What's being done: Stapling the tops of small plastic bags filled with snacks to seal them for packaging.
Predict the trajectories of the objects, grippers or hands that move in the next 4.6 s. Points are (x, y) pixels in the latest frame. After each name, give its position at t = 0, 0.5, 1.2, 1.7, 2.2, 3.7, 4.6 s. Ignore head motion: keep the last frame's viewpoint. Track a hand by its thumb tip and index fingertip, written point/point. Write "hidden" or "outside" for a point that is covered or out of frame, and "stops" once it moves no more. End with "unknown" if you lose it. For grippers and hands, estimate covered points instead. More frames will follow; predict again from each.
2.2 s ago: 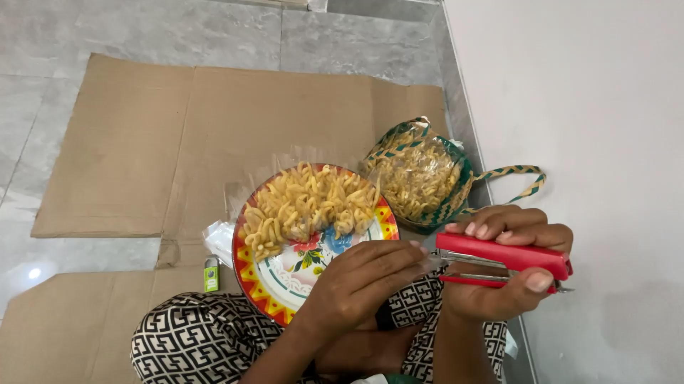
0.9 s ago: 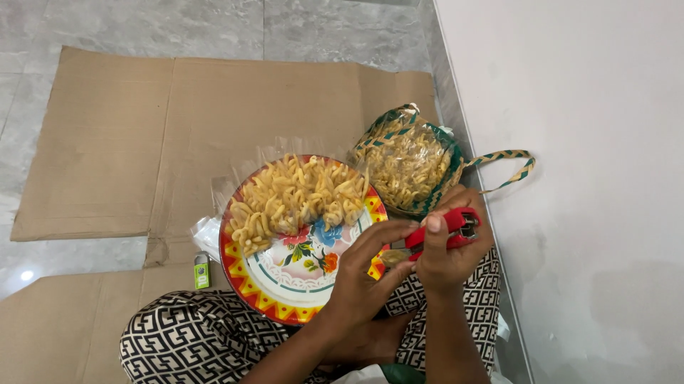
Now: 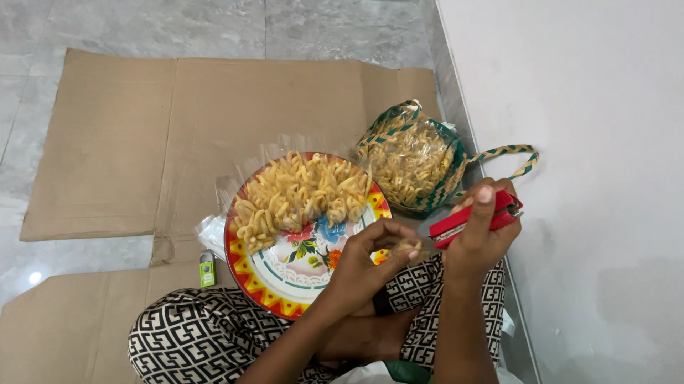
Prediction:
red stapler: (474, 220) (490, 221) (467, 225) (444, 230) (441, 230) (461, 232) (448, 235)
small clear bag of yellow snacks: (407, 249) (408, 245) (403, 248) (392, 257) stops
left hand: (412, 258)/(412, 241) (415, 246)/(410, 236) (422, 255)/(417, 243) (417, 258)/(415, 228) (411, 255)/(411, 231) (415, 262)/(412, 254) (412, 265)/(414, 237)
right hand: (487, 187)/(478, 202) (519, 198)/(498, 203) (484, 199)/(474, 209) (443, 205)/(441, 218) (432, 202)/(437, 219) (476, 204)/(463, 216) (454, 205)/(451, 221)

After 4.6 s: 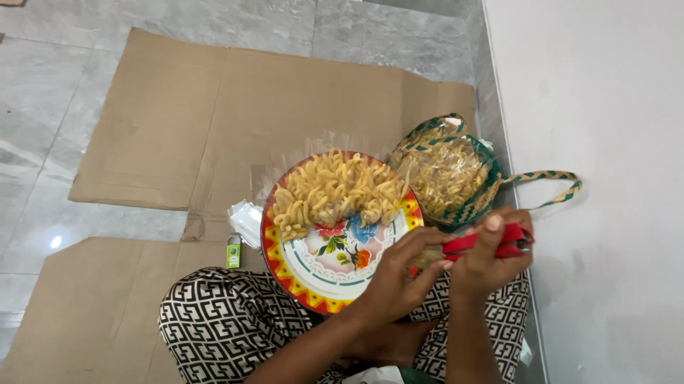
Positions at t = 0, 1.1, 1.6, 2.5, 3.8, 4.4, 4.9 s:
red stapler: (486, 243) (486, 238) (525, 223) (467, 201) (444, 211) (418, 199) (421, 223)
small clear bag of yellow snacks: (426, 257) (416, 241) (468, 212) (452, 204) hidden hidden hidden
small clear bag of yellow snacks: hidden hidden hidden (393, 188) (393, 188) (385, 197) (371, 214)
left hand: (445, 269)/(451, 241) (427, 244)/(435, 227) (388, 213)/(392, 181) (313, 175)/(309, 151) (320, 169)/(319, 153) (320, 181)/(323, 163) (377, 225)/(373, 186)
right hand: (496, 215)/(490, 230) (454, 239)/(458, 232) (501, 216)/(504, 217) (463, 206)/(469, 193) (441, 220)/(445, 202) (403, 200)/(398, 182) (403, 223)/(401, 214)

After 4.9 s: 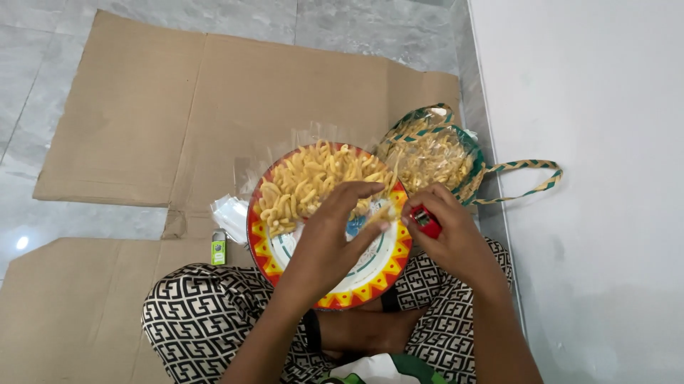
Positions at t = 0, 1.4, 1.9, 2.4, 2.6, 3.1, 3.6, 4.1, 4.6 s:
red stapler: (424, 221) (458, 231) (464, 234) (474, 235) (480, 233) (521, 219) (484, 212) (505, 215) (487, 214)
small clear bag of yellow snacks: (381, 214) (405, 233) (414, 240) (418, 242) (423, 239) (432, 235) (444, 232) (443, 231) (427, 234)
left hand: (385, 225)/(380, 185) (392, 211)/(398, 217) (398, 214)/(409, 222) (421, 233)/(431, 220) (421, 231)/(432, 220) (427, 245)/(437, 230) (435, 249)/(443, 237) (434, 253)/(444, 237) (443, 252)/(425, 207)
right hand: (406, 221)/(404, 212) (429, 215)/(429, 222) (433, 216)/(434, 223) (444, 217)/(447, 223) (455, 216)/(449, 229) (582, 206)/(538, 200) (545, 205)/(490, 186) (593, 225)/(523, 200) (557, 204)/(502, 193)

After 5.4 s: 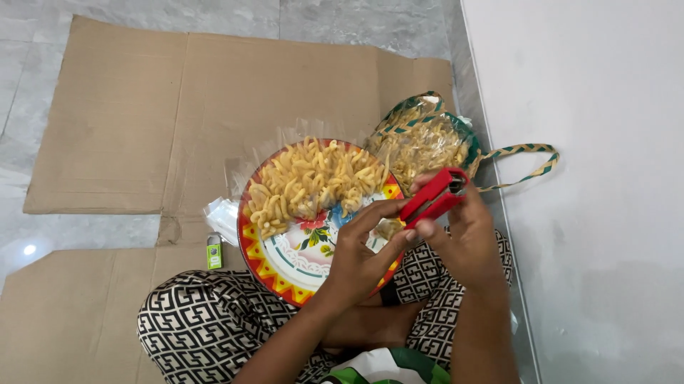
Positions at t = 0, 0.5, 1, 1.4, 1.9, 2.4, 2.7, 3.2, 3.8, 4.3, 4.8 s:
red stapler: (434, 197) (434, 205) (447, 199) (465, 200) (487, 202) (474, 213) (467, 210) (463, 208) (435, 210) (434, 207) (455, 203)
small clear bag of yellow snacks: (389, 228) (391, 230) (396, 225) (406, 234) (407, 232) (399, 240) (390, 241) (390, 241) (385, 238) (381, 238) (391, 237)
left hand: (413, 232)/(407, 202) (406, 232)/(406, 207) (415, 241)/(413, 198) (408, 227)/(406, 219) (408, 227)/(404, 222) (405, 226)/(405, 226) (411, 231)/(409, 230) (417, 238)/(411, 215) (409, 238)/(405, 212) (406, 237)/(404, 212) (403, 227)/(403, 221)
right hand: (417, 225)/(424, 182) (408, 228)/(418, 201) (418, 218)/(430, 195) (442, 220)/(456, 185) (460, 226)/(474, 185) (444, 238)/(461, 192) (438, 234)/(458, 196) (435, 229)/(452, 199) (406, 235)/(429, 196) (405, 227)/(417, 204) (435, 221)/(443, 193)

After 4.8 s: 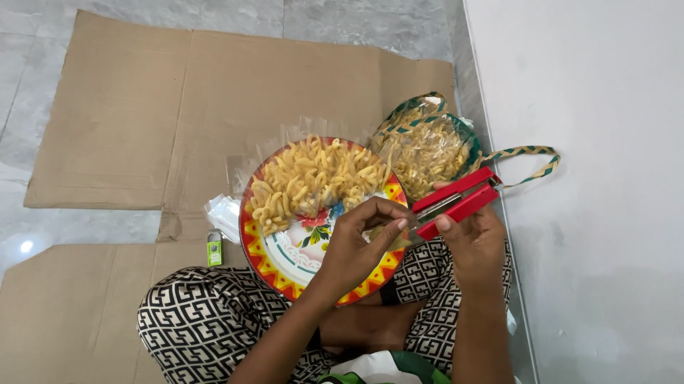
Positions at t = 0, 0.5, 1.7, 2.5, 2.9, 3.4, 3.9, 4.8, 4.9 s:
red stapler: (456, 202) (474, 204) (438, 206) (442, 200) (464, 198) (488, 207) (459, 217) (471, 204) (476, 204)
small clear bag of yellow snacks: (393, 235) (400, 234) (385, 234) (391, 228) (399, 233) (406, 232) (400, 231) (407, 224) (406, 225)
left hand: (405, 224)/(405, 219) (408, 227)/(407, 224) (411, 234)/(408, 204) (420, 240)/(413, 193) (412, 242)/(412, 223) (410, 236)/(411, 213) (415, 241)/(416, 217) (421, 233)/(417, 208) (420, 229)/(415, 205)
right hand: (437, 218)/(445, 192) (454, 224)/(468, 189) (410, 224)/(424, 199) (416, 217)/(428, 196) (448, 212)/(457, 187) (460, 209)/(462, 201) (431, 215)/(428, 211) (444, 203)/(442, 202) (454, 201)/(447, 198)

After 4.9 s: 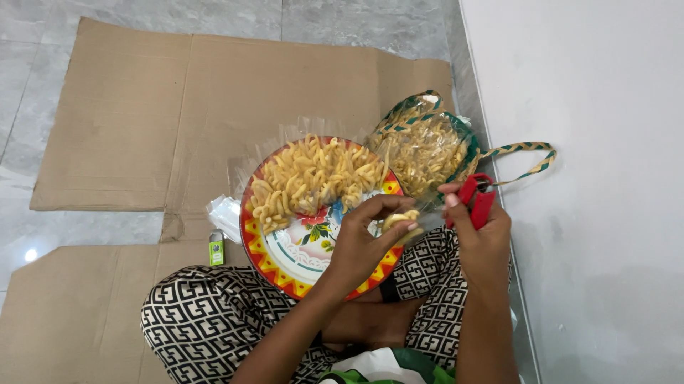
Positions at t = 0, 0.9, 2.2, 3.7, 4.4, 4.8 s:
red stapler: (473, 201) (507, 205) (498, 187) (427, 188) (485, 198) (494, 204)
small clear bag of yellow snacks: (404, 222) (434, 208) (471, 184) (415, 193) hidden hidden
left hand: (417, 226)/(412, 202) (379, 200)/(382, 174) (107, 287)/(103, 275) (115, 280)/(113, 269) (134, 281)/(118, 264) (320, 211)/(322, 191)
right hand: (451, 198)/(444, 195) (478, 203)/(478, 200) (486, 185)/(493, 180) (425, 193)/(433, 182) (472, 193)/(477, 187) (484, 194)/(481, 192)

